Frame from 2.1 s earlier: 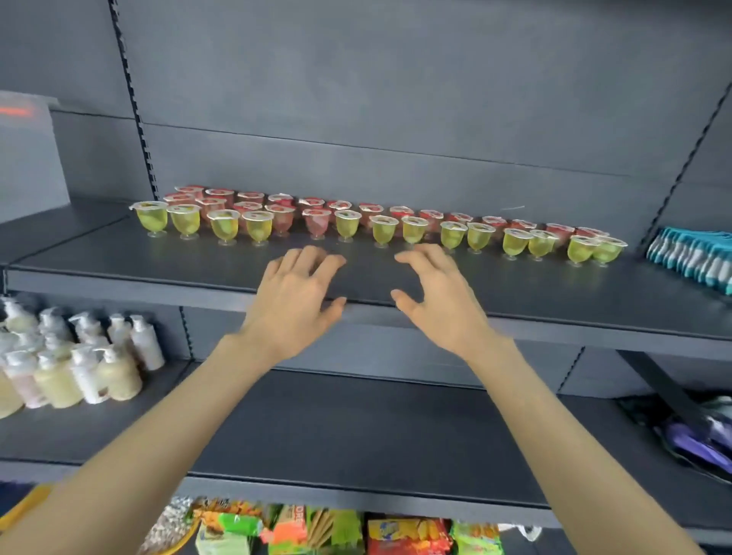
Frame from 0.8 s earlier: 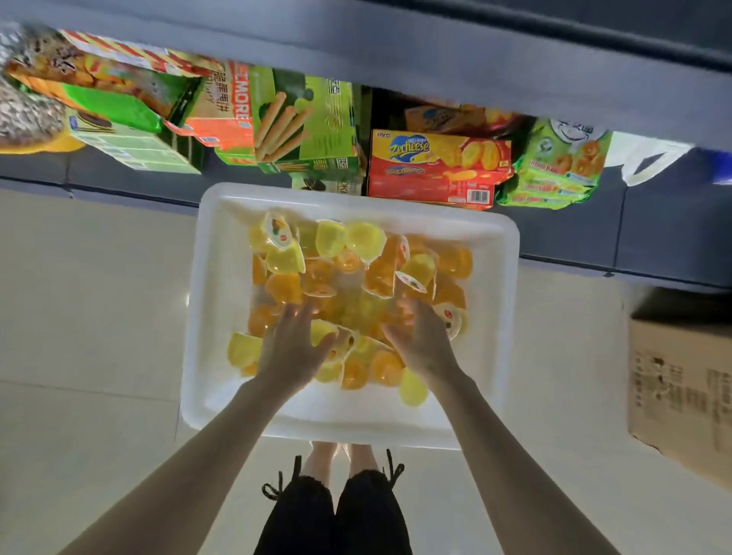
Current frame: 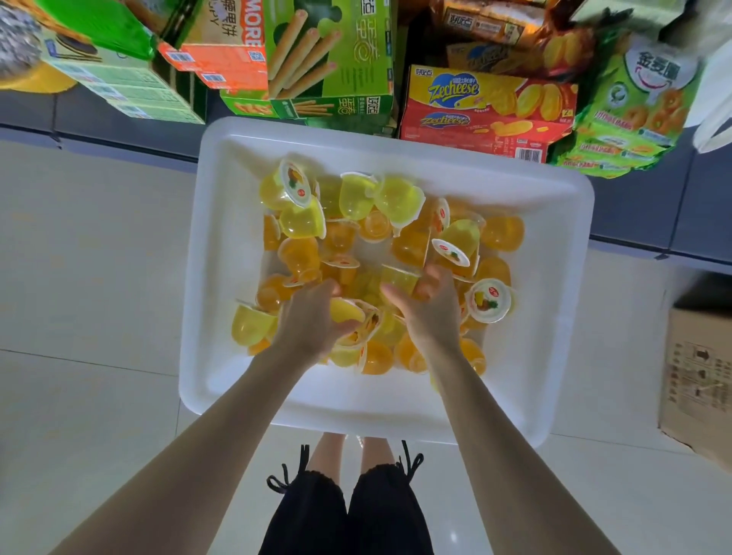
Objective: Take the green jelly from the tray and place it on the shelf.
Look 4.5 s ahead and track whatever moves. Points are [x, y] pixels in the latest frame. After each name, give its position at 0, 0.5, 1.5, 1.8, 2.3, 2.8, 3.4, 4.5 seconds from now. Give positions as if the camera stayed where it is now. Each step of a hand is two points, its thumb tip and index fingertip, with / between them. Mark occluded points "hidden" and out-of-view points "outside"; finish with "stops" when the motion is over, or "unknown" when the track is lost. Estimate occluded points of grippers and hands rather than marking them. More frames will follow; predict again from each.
green jelly cup: [347, 317] [328, 325] hidden hidden hidden hidden hidden hidden
green jelly cup: [398, 285] [439, 308] hidden hidden hidden hidden hidden hidden
left hand: [363, 313]/[339, 289] [326, 311]/[325, 299] unknown
right hand: [381, 276]/[422, 262] [428, 320]/[444, 282] unknown

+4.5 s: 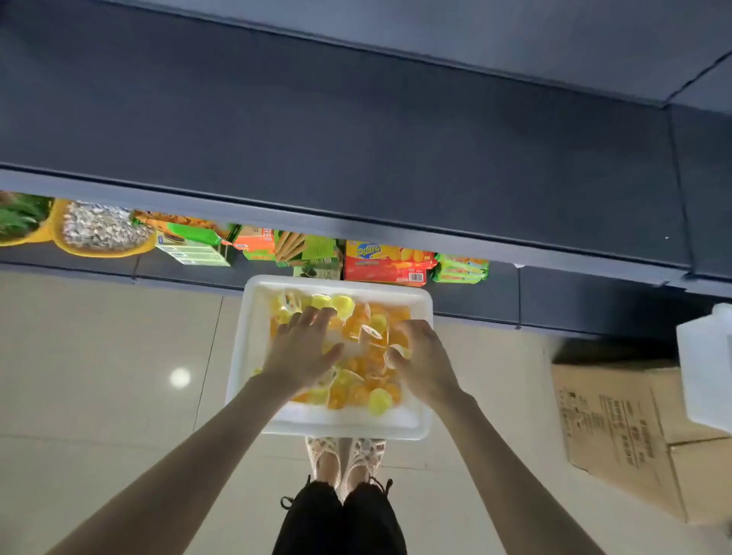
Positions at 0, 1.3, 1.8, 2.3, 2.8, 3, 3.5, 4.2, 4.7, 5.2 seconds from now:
green jelly cup: hidden [320, 389] [324, 391] [337, 350] hidden hidden hidden hidden hidden hidden
green jelly cup: [380, 400] [378, 393] [373, 391] [392, 346] hidden hidden hidden hidden hidden hidden
left hand: [341, 336]/[333, 303] [329, 392]/[316, 384] [335, 394]/[316, 379] [347, 351]/[338, 339] unknown
right hand: [388, 343]/[393, 322] [359, 398]/[375, 382] [358, 398]/[370, 382] [383, 361]/[386, 323] unknown

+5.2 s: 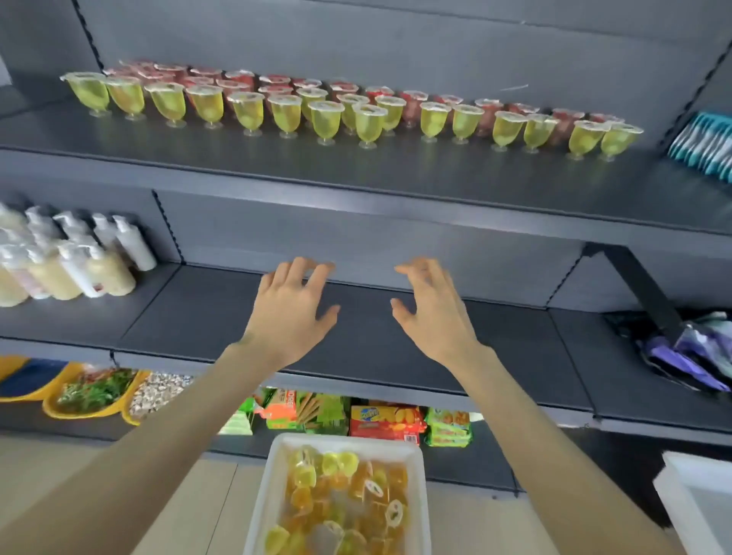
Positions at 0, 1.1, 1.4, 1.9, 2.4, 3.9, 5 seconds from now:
green jelly cup: [331, 463] [331, 463] [331, 463] [342, 462] [343, 464] [454, 116] [423, 116]
green jelly cup: [375, 475] [375, 475] [376, 473] [371, 484] [368, 482] [508, 114] [460, 120]
left hand: [332, 311]/[327, 272] [340, 469]/[324, 460] [339, 457]/[321, 448] [347, 467]/[338, 470] [351, 462]/[344, 470] [472, 120]/[458, 100] [427, 124]/[420, 90]
right hand: [395, 294]/[398, 263] [364, 479]/[381, 469] [366, 466]/[381, 460] [359, 481]/[374, 479] [362, 482]/[372, 479] [502, 117]/[508, 86] [463, 127]/[456, 100]

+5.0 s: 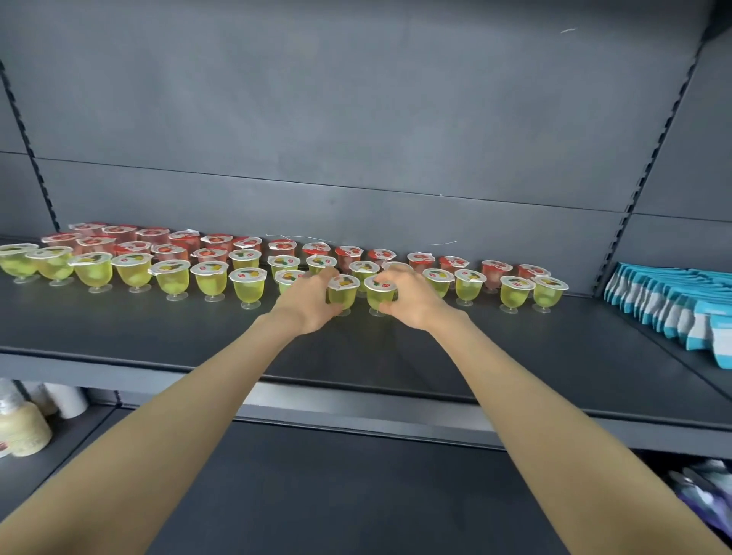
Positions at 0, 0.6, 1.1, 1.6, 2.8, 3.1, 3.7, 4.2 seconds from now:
green jelly cup: outside outside outside outside outside outside [269, 528] [420, 388]
green jelly cup: hidden hidden hidden hidden outside outside [319, 543] [478, 393]
left hand: [342, 303]/[337, 270] [305, 368]/[300, 316] outside/[244, 551] outside outside outside [254, 552]/[267, 490] [425, 403]/[405, 371]
right hand: [380, 303]/[373, 276] [369, 358]/[377, 318] outside/[313, 549] outside outside outside outside/[319, 500] [476, 391]/[477, 368]

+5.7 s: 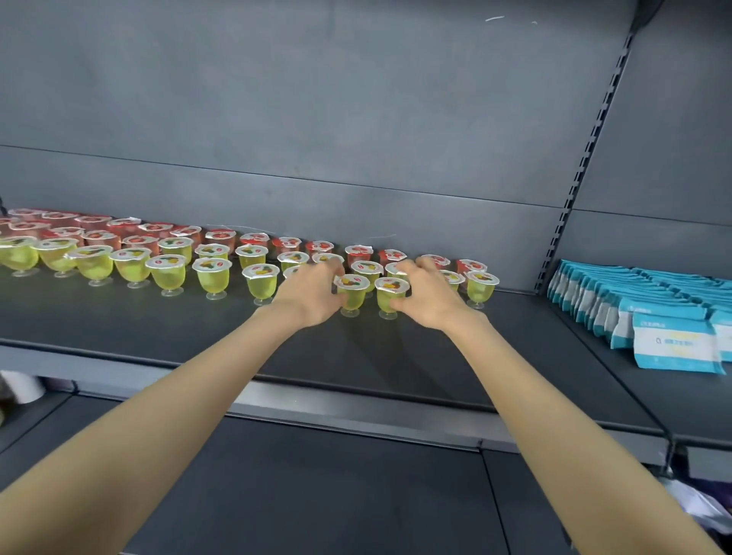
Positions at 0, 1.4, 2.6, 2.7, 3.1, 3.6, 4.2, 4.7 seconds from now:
green jelly cup: hidden hidden outside outside outside outside outside [436, 372]
green jelly cup: hidden hidden outside outside outside outside outside [492, 374]
left hand: [345, 291]/[344, 270] outside outside outside outside outside outside/[279, 537] [456, 378]/[441, 352]
right hand: [388, 298]/[395, 260] outside outside outside outside outside outside/[327, 534] [486, 377]/[488, 356]

